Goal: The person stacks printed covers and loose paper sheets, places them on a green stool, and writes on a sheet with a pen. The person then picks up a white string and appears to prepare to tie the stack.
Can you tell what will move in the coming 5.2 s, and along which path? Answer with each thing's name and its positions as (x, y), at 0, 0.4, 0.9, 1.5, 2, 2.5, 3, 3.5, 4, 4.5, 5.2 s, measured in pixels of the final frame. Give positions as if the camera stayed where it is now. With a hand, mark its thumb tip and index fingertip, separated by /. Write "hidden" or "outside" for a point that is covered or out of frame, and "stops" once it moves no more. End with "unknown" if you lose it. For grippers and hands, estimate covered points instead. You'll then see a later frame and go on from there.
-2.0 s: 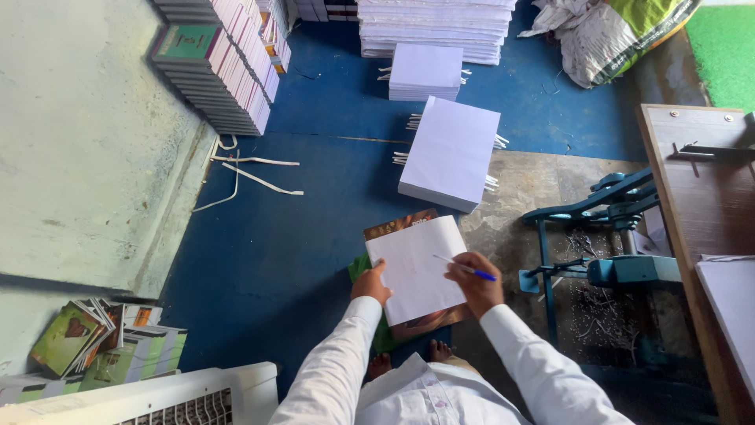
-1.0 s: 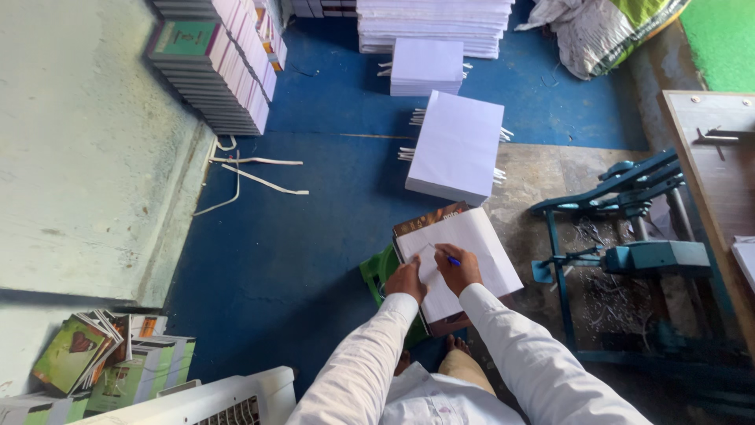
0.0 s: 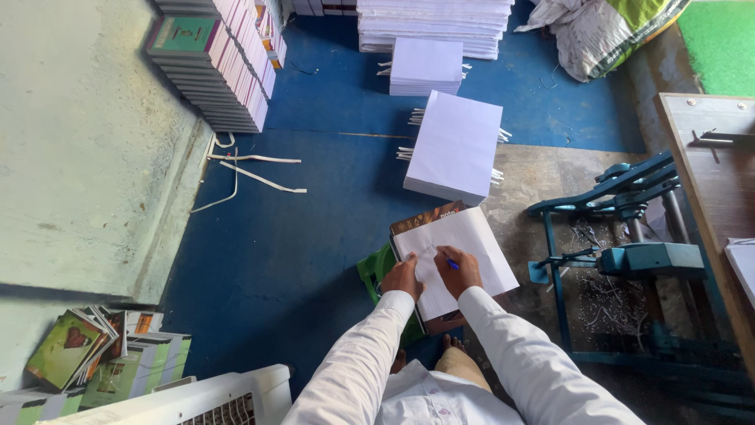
blue-capped pen: (447, 259) (451, 253) (453, 259) (453, 256) (460, 246) (461, 266) (477, 262) (523, 262) (619, 246) (741, 222) outside
right hand: (440, 255)/(439, 248) (441, 249)/(442, 242) (445, 256)/(445, 250) (445, 251)/(446, 243) (452, 242)/(452, 237) (453, 262)/(453, 254) (463, 257)/(463, 249) (498, 256)/(498, 248) (578, 245)/(570, 247) (686, 219)/(680, 225) (733, 212)/(745, 217)

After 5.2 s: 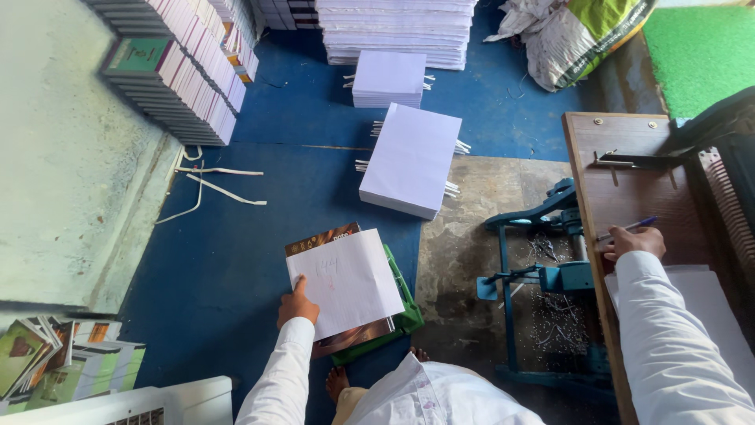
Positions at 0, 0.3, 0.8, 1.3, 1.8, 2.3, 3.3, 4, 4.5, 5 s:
blue-capped pen: (626, 229) (613, 240) (613, 240) (613, 240) (613, 240) (613, 240) (613, 240) (613, 240) hidden hidden
white ruled paper sheet: (344, 283) (349, 281) (359, 280) (360, 283) (359, 288) (364, 288) (368, 297) (371, 295) (382, 296) (382, 296)
left hand: (311, 307)/(300, 274) (315, 304)/(304, 272) (321, 303)/(306, 272) (319, 303)/(311, 294) (318, 297)/(311, 286) (325, 291)/(318, 293) (336, 287)/(325, 296) (336, 284)/(337, 293) (284, 292)/(300, 300) (308, 294)/(302, 301)
right hand: (613, 228)/(627, 233) (620, 220)/(651, 210) (426, 250)/(423, 245) (381, 275)/(382, 264) (382, 283)/(385, 267) (377, 280)/(387, 271) (375, 288)/(389, 272) (375, 289)/(388, 274) (410, 255)/(413, 270) (400, 284)/(401, 284)

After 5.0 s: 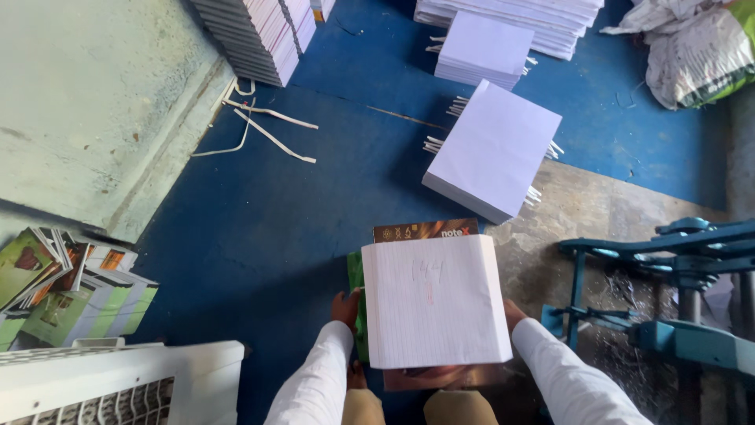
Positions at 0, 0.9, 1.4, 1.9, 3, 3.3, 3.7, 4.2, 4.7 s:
white plastic string: hidden (333, 285) (329, 289) (333, 294) (523, 316) (528, 333) (527, 346) (524, 349) (544, 348)
left hand: (356, 289)/(344, 293) (329, 281)/(337, 276) (319, 288)/(329, 285) (320, 289)/(331, 287) (283, 307)/(295, 301) (283, 306)/(299, 299) (291, 303)/(308, 297) (259, 302)/(275, 296) (287, 297)/(302, 294)
right hand: (473, 306)/(469, 304) (468, 285)/(466, 288) (468, 277)/(467, 281) (476, 261)/(474, 266) (624, 287)/(613, 298) (635, 290)/(624, 302) (627, 298)/(620, 311) (666, 299)/(661, 311) (723, 308)/(723, 322)

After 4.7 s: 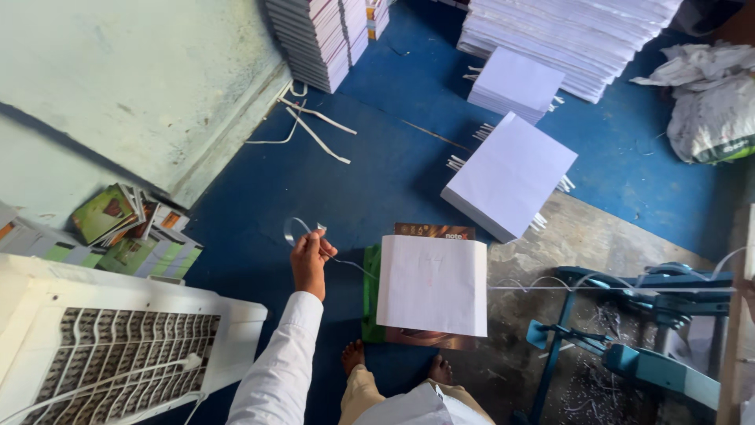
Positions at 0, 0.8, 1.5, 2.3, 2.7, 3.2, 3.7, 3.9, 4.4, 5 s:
white plastic string: (525, 288) (576, 269) (589, 267) (544, 217) (518, 231) (491, 257) (451, 264) (443, 265) (435, 275) (441, 275)
left hand: (315, 230)/(327, 231) (393, 228)/(400, 230) (398, 233)/(406, 235) (524, 253)/(526, 257) (528, 232)/(532, 240) (494, 227)/(492, 228) (411, 277)/(396, 266) (408, 279)/(396, 267) (409, 285)/(394, 268) (383, 281)/(387, 281)
right hand: (682, 271)/(680, 281) (715, 248)/(707, 261) outside outside/(742, 128) (554, 217)/(546, 207) (497, 271)/(489, 269) (452, 267)/(447, 266) (442, 271)/(437, 270) (435, 276)/(433, 278) (440, 275)/(440, 278)

